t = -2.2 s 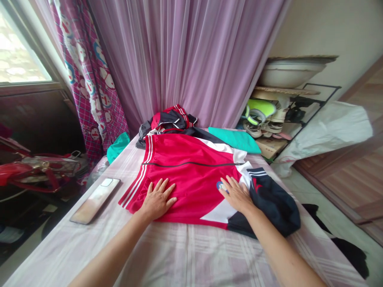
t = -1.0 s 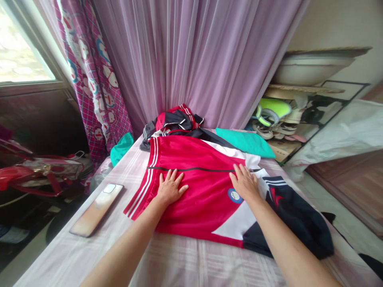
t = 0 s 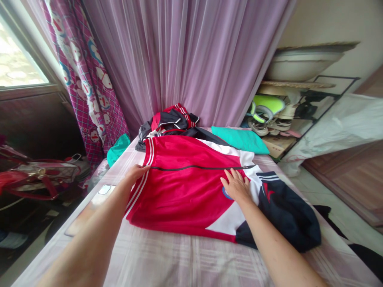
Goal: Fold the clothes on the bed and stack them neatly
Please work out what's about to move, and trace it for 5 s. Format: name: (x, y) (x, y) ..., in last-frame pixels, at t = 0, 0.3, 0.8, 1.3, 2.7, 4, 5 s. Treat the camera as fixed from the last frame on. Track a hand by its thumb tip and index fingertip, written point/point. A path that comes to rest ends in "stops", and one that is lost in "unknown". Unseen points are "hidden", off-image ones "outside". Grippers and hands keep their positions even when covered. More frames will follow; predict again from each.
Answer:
left hand: (150, 166)/(146, 173) (147, 165)/(144, 164) (159, 176)/(157, 167) (168, 183)/(166, 171) (159, 205)/(161, 203) (190, 217)/(190, 203) (173, 215)/(178, 202)
right hand: (223, 177)/(226, 170) (223, 177)/(227, 169) (224, 178)/(228, 169) (196, 186)/(197, 175) (200, 195)/(200, 184) (196, 204)/(190, 201) (194, 211)/(187, 202)

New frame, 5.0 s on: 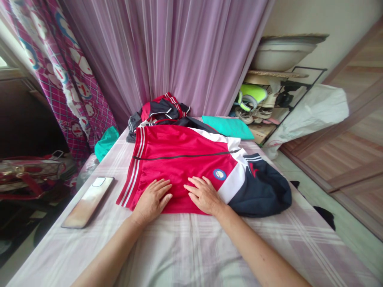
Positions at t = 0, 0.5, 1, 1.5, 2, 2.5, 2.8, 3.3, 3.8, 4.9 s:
left hand: (171, 198)/(175, 187) (157, 183)/(162, 177) (153, 182)/(159, 178) (154, 190)/(158, 180) (160, 193)/(160, 188) (170, 186)/(168, 188) (170, 188)/(170, 190) (170, 187)/(169, 189) (164, 191)/(169, 192) (150, 215)/(154, 192)
right hand: (190, 193)/(183, 187) (180, 189)/(177, 182) (179, 212)/(181, 215) (189, 191)/(185, 187) (189, 184)/(184, 182) (183, 191)/(182, 186) (183, 190)/(183, 186) (184, 186)/(183, 187) (188, 189)/(182, 190) (225, 178)/(221, 171)

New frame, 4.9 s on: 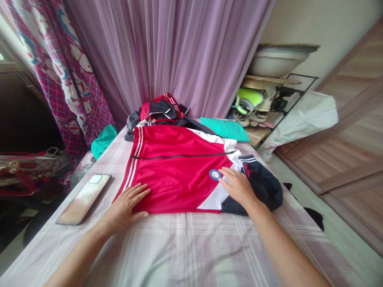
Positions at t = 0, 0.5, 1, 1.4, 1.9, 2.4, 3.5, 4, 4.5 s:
red, white and navy track jacket: (190, 167) (192, 166) (188, 156) (188, 157) (195, 170) (193, 171) (190, 171) stops
left hand: (147, 212)/(152, 190) (134, 205)/(139, 199) (139, 162)/(138, 158) (130, 172)/(122, 165) (126, 180)/(124, 171) (161, 190)/(162, 178) (157, 193)/(158, 178) stops

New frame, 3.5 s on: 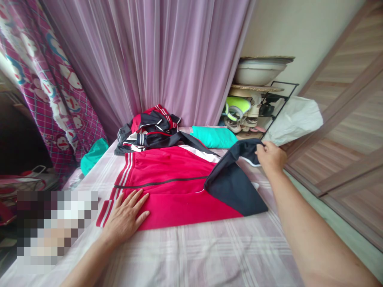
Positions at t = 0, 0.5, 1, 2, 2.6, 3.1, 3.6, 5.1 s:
left hand: (147, 212)/(148, 195) (147, 212)/(148, 195) (147, 212)/(149, 195) (214, 179)/(222, 178) (190, 140)/(193, 145) (135, 176)/(138, 178) (129, 207)/(134, 208) (163, 200)/(161, 186)
right hand: (254, 141)/(253, 138) (218, 160)/(215, 154) (226, 175)/(223, 170) (220, 197)/(217, 199) (226, 198)/(220, 196) (253, 198)/(248, 196) (253, 200)/(246, 198) (230, 195)/(223, 187)

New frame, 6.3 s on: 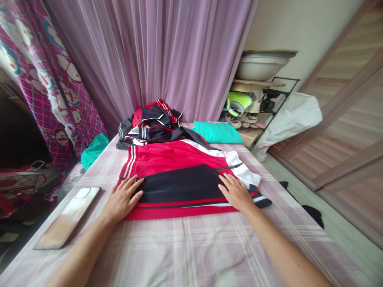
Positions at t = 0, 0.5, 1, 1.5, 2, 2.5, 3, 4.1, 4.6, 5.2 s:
red, white and navy track jacket: (183, 177) (190, 176) (194, 177) (189, 176) (189, 176) (191, 176) (189, 174) (186, 171) stops
left hand: (140, 191)/(143, 179) (144, 191)/(145, 180) (150, 190)/(149, 180) (147, 187)/(146, 181) (156, 181)/(154, 172) (156, 184)/(153, 173) (152, 173)/(151, 172) (151, 157)/(151, 150) (160, 167)/(158, 157) (134, 181)/(128, 173)
right hand: (220, 185)/(218, 175) (239, 164)/(246, 162) (247, 164)/(246, 167) (214, 182)/(212, 173) (213, 161)/(211, 161) (205, 137)/(207, 137) (201, 135)/(200, 133) (187, 149)/(186, 144) (206, 151)/(204, 148) (249, 177)/(258, 171)

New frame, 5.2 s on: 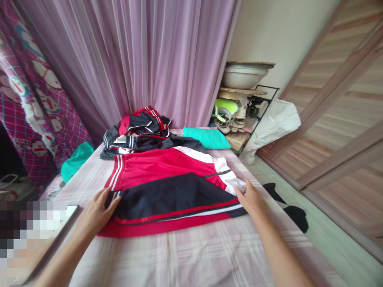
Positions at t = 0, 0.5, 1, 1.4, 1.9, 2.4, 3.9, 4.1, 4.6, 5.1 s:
red, white and navy track jacket: (175, 182) (176, 184) (182, 199) (179, 196) (178, 198) (175, 196) (178, 212) (178, 212) (174, 209) (173, 200)
left hand: (118, 197)/(112, 187) (117, 202)/(103, 188) (117, 208)/(114, 193) (136, 191)/(135, 184) (137, 195)/(135, 183) (136, 192)/(134, 183) (107, 198)/(119, 195) (107, 192)/(119, 189) (128, 178)/(126, 182) (133, 171)/(131, 167)
right hand: (236, 185)/(244, 178) (235, 190)/(233, 186) (236, 188)/(238, 188) (185, 157)/(183, 157) (158, 154)/(154, 149) (197, 128)/(196, 130) (224, 197)/(224, 200) (225, 181)/(229, 188) (212, 167)/(215, 168) (210, 160)/(210, 155)

